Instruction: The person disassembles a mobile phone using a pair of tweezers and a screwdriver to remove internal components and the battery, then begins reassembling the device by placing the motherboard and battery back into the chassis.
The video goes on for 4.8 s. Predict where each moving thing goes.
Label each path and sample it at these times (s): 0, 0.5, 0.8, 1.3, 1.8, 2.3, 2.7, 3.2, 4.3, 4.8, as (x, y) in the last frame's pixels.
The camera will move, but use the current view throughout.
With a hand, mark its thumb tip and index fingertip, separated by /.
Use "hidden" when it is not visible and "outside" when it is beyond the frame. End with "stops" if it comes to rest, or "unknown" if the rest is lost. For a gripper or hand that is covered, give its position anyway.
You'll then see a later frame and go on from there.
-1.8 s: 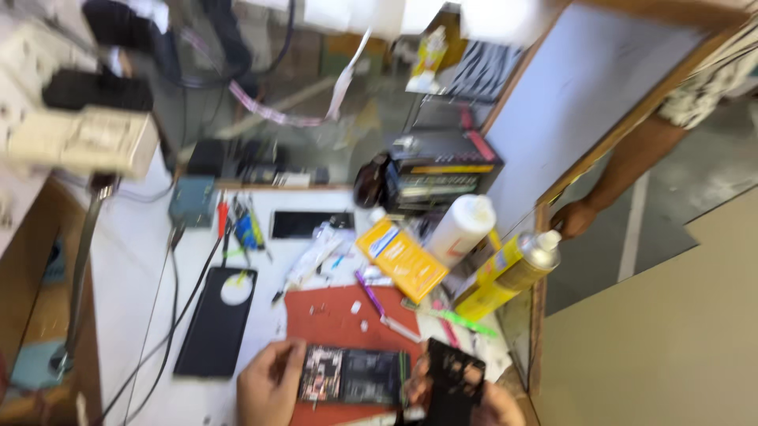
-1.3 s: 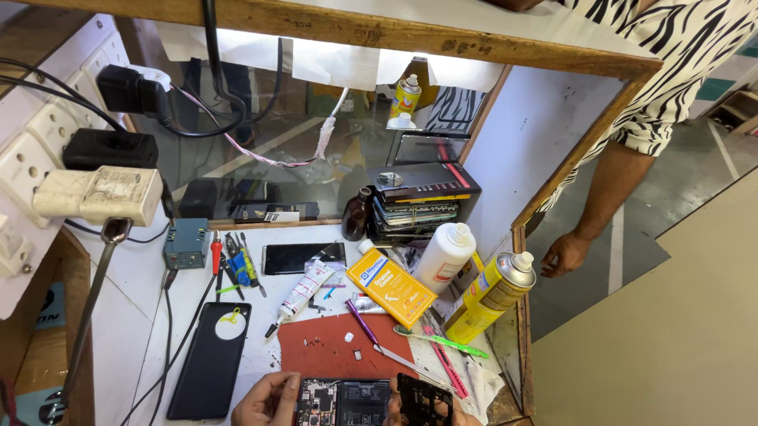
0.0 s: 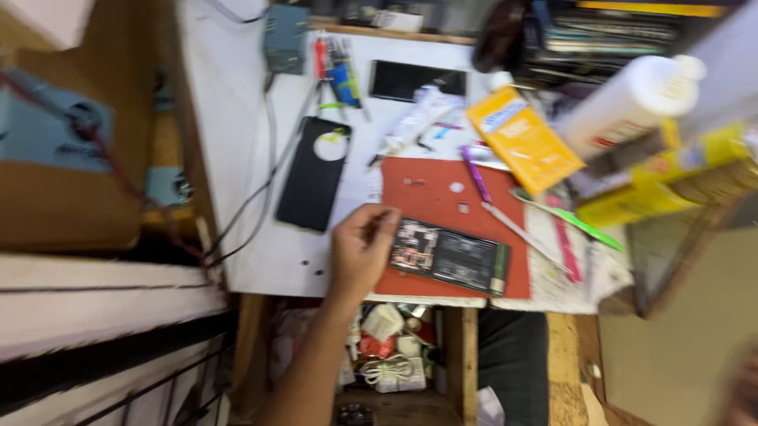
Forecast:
black motherboard cover with camera cutouts: hidden (509, 297) (517, 293) (533, 303) (462, 282) (425, 273) (467, 268) (437, 271) (427, 270) (428, 273)
left hand: (395, 216)/(398, 217) (393, 248)/(392, 232) (424, 251)/(408, 230) (432, 259)/(410, 237) (397, 241)/(399, 232) (401, 252)/(401, 239) (405, 260)/(403, 238) (403, 259)/(402, 236) (404, 257)/(406, 237) (408, 258)/(417, 241)
right hand: (593, 374)/(559, 292) (500, 332)/(503, 259) (503, 322)/(514, 255) (519, 333)/(533, 265) (452, 310)/(459, 250) (415, 302)/(416, 241) (457, 294)/(462, 235) (430, 300)/(431, 242) (427, 304)/(421, 244) (431, 299)/(421, 244)

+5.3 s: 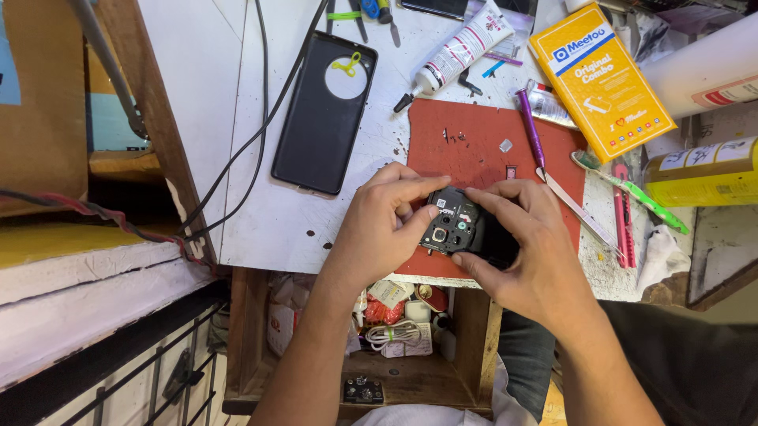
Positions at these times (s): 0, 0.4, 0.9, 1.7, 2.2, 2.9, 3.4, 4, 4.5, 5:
black motherboard cover with camera cutouts: (464, 225) (537, 218) (537, 231) (468, 229) (462, 227) (462, 225) (463, 225) (462, 223) (464, 224) (471, 229)
left hand: (432, 211)/(446, 180) (456, 238)/(461, 221) (458, 248)/(454, 238) (386, 215)/(383, 208) (417, 215)/(420, 201) (431, 220)/(424, 200) (427, 220)/(445, 192) (430, 223)/(445, 192) (425, 227)/(443, 189) (427, 221)/(446, 195)
right hand: (461, 264)/(468, 193) (528, 252)/(556, 190) (525, 268)/(558, 206) (469, 268)/(483, 203) (462, 269)/(469, 200) (463, 265)/(467, 198) (456, 273)/(462, 196) (456, 264)/(458, 193) (467, 215)/(469, 186) (457, 191)/(483, 196)

